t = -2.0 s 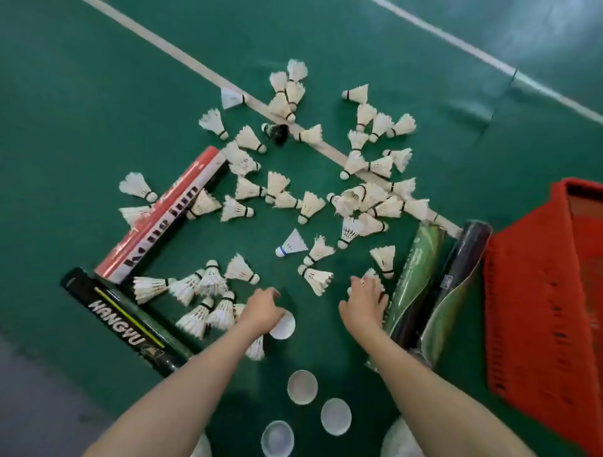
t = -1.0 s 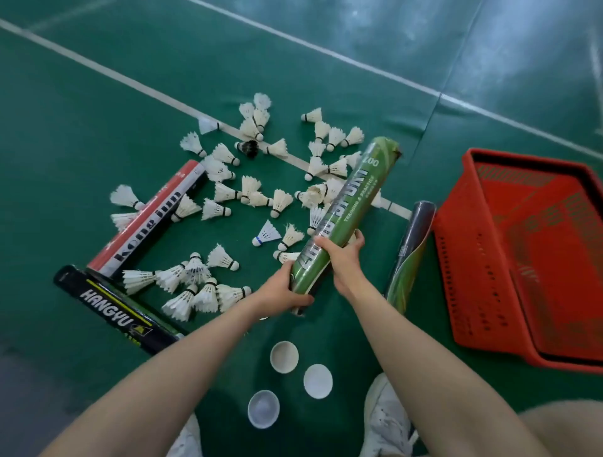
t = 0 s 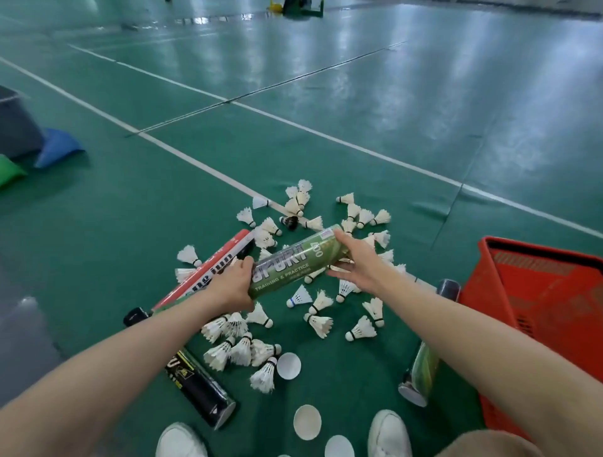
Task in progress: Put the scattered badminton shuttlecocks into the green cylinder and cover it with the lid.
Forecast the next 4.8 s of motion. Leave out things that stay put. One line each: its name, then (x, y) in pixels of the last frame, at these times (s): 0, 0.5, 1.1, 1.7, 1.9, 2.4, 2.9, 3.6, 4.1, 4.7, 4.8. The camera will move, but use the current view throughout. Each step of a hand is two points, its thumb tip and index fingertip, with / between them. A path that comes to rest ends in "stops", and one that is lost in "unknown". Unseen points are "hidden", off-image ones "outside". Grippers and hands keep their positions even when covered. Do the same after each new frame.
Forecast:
green shuttlecock tube: (259, 278) (243, 309) (222, 339) (233, 326) (235, 328) (225, 339) (250, 344) (248, 337) (265, 342) (237, 341) (232, 337)
white feather shuttlecock: (319, 324) (319, 324) (317, 321) (312, 294) hidden hidden hidden hidden hidden hidden hidden
white feather shuttlecock: (362, 330) (362, 330) (362, 330) (362, 330) (362, 330) (355, 330) (349, 317) hidden hidden hidden hidden
white feather shuttlecock: (375, 310) (375, 310) (375, 310) (375, 310) (375, 310) (375, 310) (375, 310) (375, 310) (369, 307) (322, 296) (315, 292)
left hand: (252, 307)/(252, 267) (279, 318)/(269, 290) (265, 339)/(259, 308) (264, 333)/(262, 300) (267, 333)/(264, 300) (262, 343)/(260, 310) (286, 349)/(287, 314) (285, 338)/(279, 305) (302, 346)/(299, 311) (276, 341)/(266, 306) (268, 338)/(258, 304)
right hand: (329, 233)/(333, 241) (304, 284)/(300, 287) (316, 321)/(321, 315) (317, 297)/(314, 285) (312, 292)/(303, 289) (345, 318)/(347, 311) (356, 314)/(358, 300) (331, 294)/(324, 294) (369, 315)/(369, 298) (329, 300)/(332, 303) (321, 297)/(322, 297)

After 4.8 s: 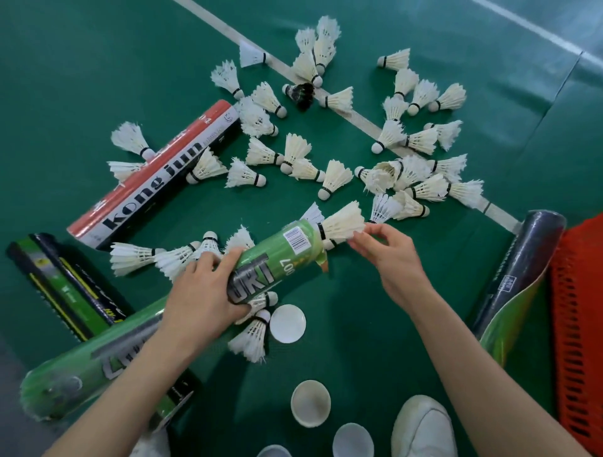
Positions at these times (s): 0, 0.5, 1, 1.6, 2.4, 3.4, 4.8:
green shuttlecock tube: (181, 315) (156, 324) (102, 360) (126, 339) (162, 334) (188, 281) (224, 295)
white feather shuttlecock: (258, 304) (258, 304) (249, 298) (293, 269) (312, 226) hidden hidden
left hand: (256, 300)/(240, 240) (228, 307)/(205, 245) (190, 321)/(161, 265) (202, 305)/(170, 252) (235, 314)/(214, 254) (256, 261)/(239, 210) (298, 281)/(282, 224)
right hand: (352, 236)/(353, 235) (290, 225)/(266, 216) (246, 320)/(245, 281) (283, 285)/(278, 238) (318, 221)/(312, 209) (335, 190)/(345, 172) (363, 203)/(338, 198)

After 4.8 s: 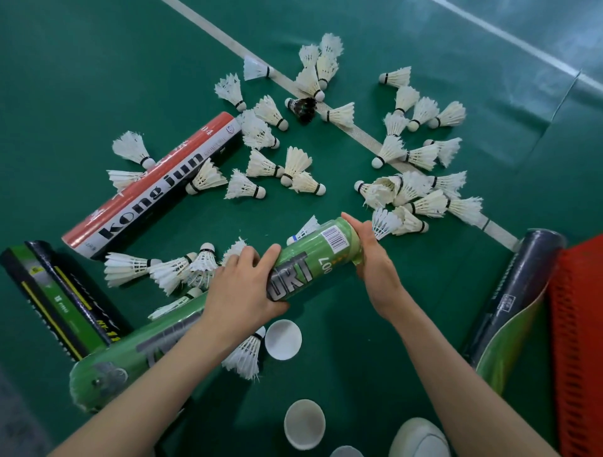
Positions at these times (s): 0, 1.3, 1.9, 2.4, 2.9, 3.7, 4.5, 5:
green shuttlecock tube: (219, 311) (215, 321) (227, 307) (229, 306) (206, 321) (183, 297) (105, 321) (102, 347)
white feather shuttlecock: (383, 223) (370, 225) hidden hidden hidden hidden hidden hidden
white feather shuttlecock: (410, 222) (410, 222) (410, 222) (401, 225) (394, 216) (311, 198) hidden hidden
white feather shuttlecock: (244, 187) (244, 187) (244, 187) (244, 187) (244, 187) (244, 187) (235, 180) (274, 182)
left hand: (295, 297)/(280, 238) (289, 308)/(271, 247) (302, 297)/(292, 236) (304, 295)/(296, 239) (289, 301)/(275, 243) (258, 275)/(234, 216) (191, 267)/(153, 225) (195, 293)/(157, 244)
right hand: (363, 220)/(338, 214) (381, 218)/(375, 221) (374, 214)/(343, 209) (395, 234)/(402, 215) (395, 227)/(401, 227) (324, 183)/(298, 178) (244, 210)/(227, 186) (276, 185)/(282, 187)

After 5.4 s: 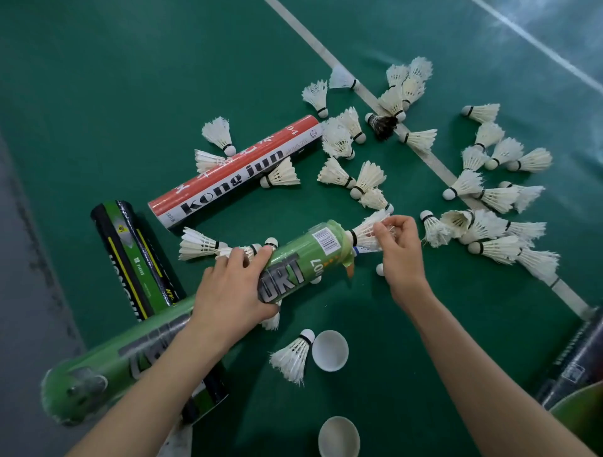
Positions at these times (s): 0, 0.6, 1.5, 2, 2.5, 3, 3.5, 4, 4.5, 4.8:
green shuttlecock tube: (201, 320) (203, 312) (166, 327) (199, 320) (216, 306) (173, 316) (158, 326) (169, 327) (202, 316) (205, 313)
white feather shuttlecock: (369, 231) (349, 235) hidden hidden hidden hidden hidden hidden hidden hidden
white feather shuttlecock: (314, 276) (316, 272) (319, 267) (362, 210) (344, 219) hidden hidden hidden hidden hidden
white feather shuttlecock: (271, 318) (271, 318) (271, 318) (271, 318) (271, 318) (271, 318) (268, 311) (315, 282) (344, 219) (336, 223)
left hand: (284, 299)/(270, 237) (284, 299)/(272, 237) (248, 292)/(218, 239) (277, 305)/(262, 243) (280, 297)/(265, 236) (254, 292)/(228, 234) (236, 294)/(203, 244) (243, 299)/(215, 245) (271, 308)/(255, 243) (271, 308)/(257, 242)
right hand: (376, 221)/(380, 223) (363, 221)/(338, 206) (314, 271)/(324, 262) (371, 196)/(363, 204) (356, 202)/(341, 195) (317, 222)/(308, 214) (300, 316)/(265, 301) (323, 295)/(318, 258) (336, 229)/(345, 198) (349, 214)/(335, 204)

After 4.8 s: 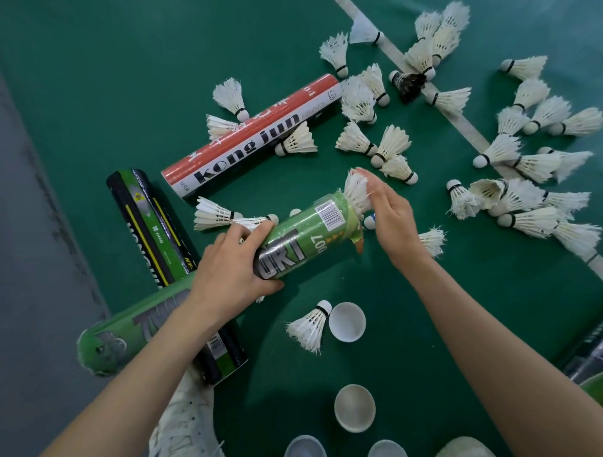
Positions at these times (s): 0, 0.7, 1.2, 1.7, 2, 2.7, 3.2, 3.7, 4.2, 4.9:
green shuttlecock tube: (220, 282) (211, 267) (179, 284) (169, 298) (192, 293) (263, 287) (257, 285) (244, 287) (268, 284) (265, 281)
white feather shuttlecock: (356, 191) (340, 180) hidden hidden hidden hidden hidden hidden hidden hidden
white feather shuttlecock: (261, 298) (261, 298) (261, 298) (256, 293) (357, 239) (451, 216) hidden hidden hidden hidden
white shuttlecock with blue band: (371, 221) (371, 221) (371, 221) (371, 221) (371, 221) (371, 221) (371, 221) (411, 202) (437, 204) hidden
left hand: (287, 279)/(271, 211) (279, 258)/(259, 197) (251, 258)/(216, 205) (244, 268)/(210, 217) (266, 271)/(237, 213) (331, 286)/(317, 219) (332, 274)/(314, 211) (321, 276)/(305, 217) (336, 281)/(321, 217) (345, 272)/(330, 210)
right hand: (370, 181)/(354, 171) (353, 177)/(322, 186) (301, 244)/(298, 242) (290, 291)/(265, 273) (359, 254)/(375, 215) (430, 200)/(396, 205) (411, 189)/(385, 191) (409, 205)/(425, 183) (426, 193)/(397, 190) (436, 210)/(431, 204)

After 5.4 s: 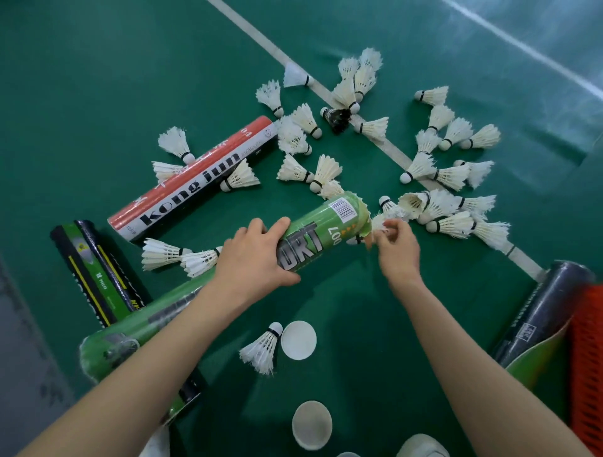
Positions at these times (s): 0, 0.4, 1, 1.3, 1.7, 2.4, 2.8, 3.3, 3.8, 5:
green shuttlecock tube: (228, 285) (313, 221) (380, 207) (338, 238) (334, 242) (335, 249) (330, 257) (340, 258) (339, 258) (333, 261)
white feather shuttlecock: (375, 227) (489, 118) (567, 12) (383, 133) (363, 160) (370, 154) (356, 183) (376, 187) (369, 186) (366, 181)
left hand: (303, 275)/(289, 216) (370, 235)/(350, 161) (405, 248)/(368, 185) (373, 243)/(348, 150) (365, 237)/(353, 148) (376, 243)/(350, 155) (346, 162)/(364, 148) (367, 205)/(395, 184) (384, 254)/(380, 180) (371, 266)/(357, 169)
right hand: (379, 230)/(381, 222) (484, 122)/(491, 105) (473, 105)/(481, 18) (336, 261)/(356, 102) (334, 255)/(335, 124) (363, 129)/(355, 102) (347, 149)/(354, 134) (372, 177)/(374, 154) (345, 173)/(358, 140) (359, 233)/(377, 239)

